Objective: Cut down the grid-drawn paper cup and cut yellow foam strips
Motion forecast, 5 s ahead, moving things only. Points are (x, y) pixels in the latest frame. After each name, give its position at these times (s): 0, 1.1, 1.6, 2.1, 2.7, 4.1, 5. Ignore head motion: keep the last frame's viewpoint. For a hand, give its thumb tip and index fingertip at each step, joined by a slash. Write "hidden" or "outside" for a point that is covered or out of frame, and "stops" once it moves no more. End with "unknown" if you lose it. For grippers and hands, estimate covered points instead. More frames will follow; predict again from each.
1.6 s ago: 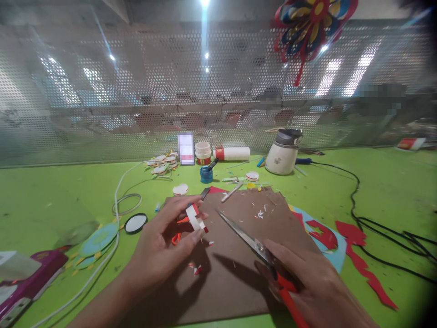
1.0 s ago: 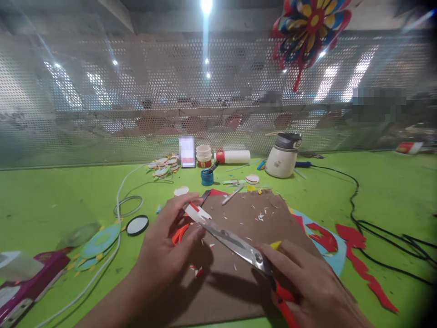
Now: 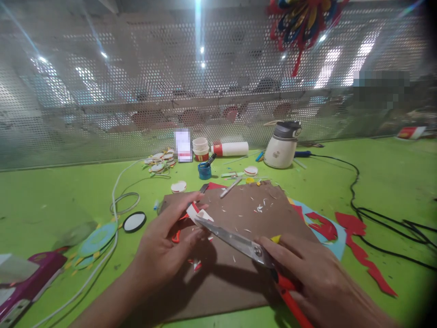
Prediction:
shallow white and red paper cup base: (199, 215) (199, 215) (200, 215) (199, 215) (197, 214) (187, 212) (217, 250)
large scissors with red and yellow handles: (267, 258) (267, 264) (267, 265) (267, 265) (266, 263) (271, 223) (240, 216)
right hand: (298, 275)/(258, 244) (295, 282)/(256, 249) (294, 280)/(256, 249) (293, 281)/(256, 251) (291, 278)/(256, 249) (253, 228)/(254, 226) (224, 229)/(232, 242)

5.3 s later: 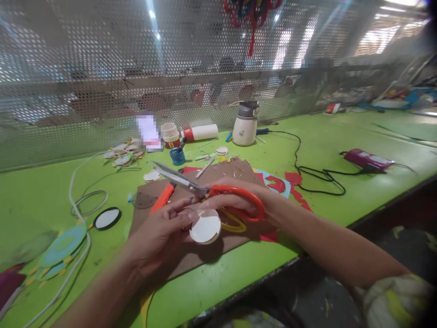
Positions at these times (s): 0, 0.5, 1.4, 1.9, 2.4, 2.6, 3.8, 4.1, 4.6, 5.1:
shallow white and red paper cup base: (205, 226) (185, 193) (198, 215) (159, 196) (144, 209) (143, 216) (161, 208) stops
large scissors with red and yellow handles: (208, 193) (213, 186) (219, 188) (230, 195) (233, 198) (236, 198) stops
left hand: (202, 213)/(202, 200) (180, 196)/(179, 182) (190, 201)/(212, 197) (148, 180)/(169, 181) (126, 191)/(154, 184) (125, 198)/(160, 192) (152, 188)/(169, 189) (156, 186)/(171, 190) stops
right hand: (198, 200)/(211, 208) (194, 197)/(199, 188) (206, 209)/(196, 195) (221, 201)/(216, 197) (245, 197)/(219, 189) (244, 191)/(220, 185) (245, 189)/(222, 184) (245, 190)/(222, 187) stops

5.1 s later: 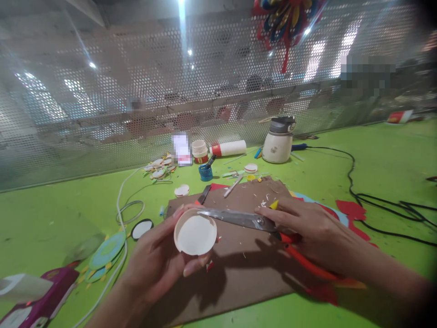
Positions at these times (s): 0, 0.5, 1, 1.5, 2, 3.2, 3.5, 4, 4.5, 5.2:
shallow white and red paper cup base: (195, 232) (195, 231) (195, 231) (199, 233) (198, 233) (190, 234) (191, 225) (195, 216) (191, 214) (195, 237)
large scissors with red and yellow handles: (274, 227) (275, 228) (274, 228) (274, 227) (274, 228) (275, 229) (274, 216) (269, 223) (269, 221) (280, 229)
left hand: (191, 209)/(206, 212) (189, 210)/(204, 211) (188, 209)/(204, 211) (195, 209)/(205, 215) (193, 211)/(206, 216) (189, 213)/(198, 213) (185, 205)/(204, 206) (183, 207)/(195, 201) (180, 205)/(195, 201) (184, 214)/(200, 211)
right hand: (283, 224)/(257, 217) (280, 227)/(256, 216) (281, 225)/(258, 216) (284, 226)/(257, 216) (283, 225)/(258, 218) (284, 230)/(258, 219) (280, 222)/(266, 214) (274, 225)/(262, 217) (269, 228)/(258, 215) (282, 245)/(263, 220)

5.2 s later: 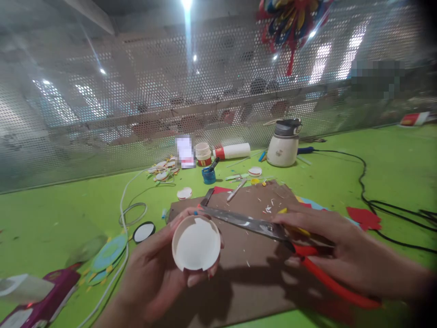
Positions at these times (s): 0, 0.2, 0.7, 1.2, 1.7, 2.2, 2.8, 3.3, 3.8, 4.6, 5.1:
shallow white and red paper cup base: (196, 243) (193, 248) (187, 258) (191, 259) (192, 258) (190, 258) (192, 256) (192, 244) (191, 224) (203, 221) (218, 225)
large scissors with red and yellow handles: (287, 237) (287, 238) (290, 241) (293, 242) (292, 242) (292, 243) (290, 242) (278, 221) (278, 223) (278, 225) (286, 231)
left hand: (186, 218)/(202, 216) (182, 221)/(201, 218) (177, 224)/(204, 229) (182, 225)/(203, 230) (185, 228)/(201, 233) (182, 228)/(200, 231) (186, 228)/(200, 231) (182, 218)/(210, 216) (181, 210)/(195, 207) (197, 217)/(202, 206) (232, 245)/(217, 206)
right hand: (289, 255)/(268, 227) (293, 250)/(270, 224) (305, 251)/(274, 227) (303, 248)/(272, 223) (305, 249)/(274, 227) (305, 251)/(273, 225) (302, 250)/(274, 226) (285, 229)/(273, 218) unknown

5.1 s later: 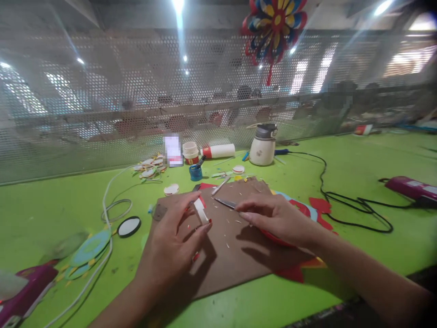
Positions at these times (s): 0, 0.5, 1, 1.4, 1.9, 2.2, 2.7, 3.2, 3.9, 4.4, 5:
shallow white and red paper cup base: (201, 210) (198, 211) (199, 217) (201, 217) (206, 217) (208, 217) (209, 217) (209, 216) (181, 197) (173, 192) (178, 195)
large scissors with red and yellow handles: (244, 211) (244, 211) (244, 211) (244, 211) (244, 211) (244, 211) (244, 211) (244, 211) (254, 213) (252, 212) (247, 219)
left hand: (213, 226)/(201, 195) (211, 219)/(198, 191) (211, 228)/(202, 205) (213, 225)/(205, 205) (220, 227)/(208, 200) (215, 221)/(206, 199) (208, 219)/(203, 203) (207, 220)/(203, 204) (179, 199)/(178, 184) (174, 195)/(168, 180) (182, 196)/(174, 183)
right hand: (241, 215)/(233, 214) (214, 223)/(210, 223) (213, 233)/(208, 222) (213, 235)/(210, 225) (215, 223)/(218, 228) (219, 223)/(219, 226) (220, 223)/(220, 222) (224, 219)/(216, 218) (263, 217)/(256, 214) (260, 216)/(252, 213) (259, 229)/(237, 216)

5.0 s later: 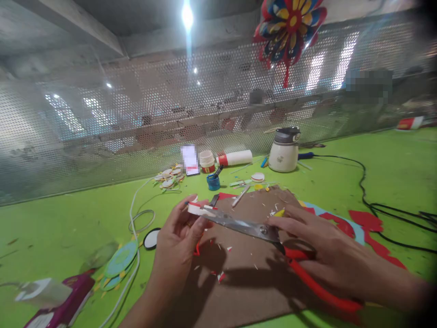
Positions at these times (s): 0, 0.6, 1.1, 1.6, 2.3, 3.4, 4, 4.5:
shallow white and red paper cup base: (202, 210) (203, 210) (202, 212) (209, 217) (229, 232) (232, 233) stops
large scissors with red and yellow handles: (279, 238) (283, 238) (286, 218) (277, 229) hidden (293, 234) stops
left hand: (206, 212)/(197, 197) (211, 214)/(202, 199) (207, 214)/(196, 209) (221, 234)/(205, 199) (241, 260)/(229, 205) (238, 256)/(231, 217) (239, 251)/(230, 211) (244, 256)/(234, 215)
right hand: (294, 250)/(265, 234) (295, 250)/(266, 229) (293, 231)/(277, 208) (284, 231)/(273, 218) (231, 223)/(228, 228) (245, 212)/(242, 233) (247, 232)/(244, 240) (248, 232)/(241, 242)

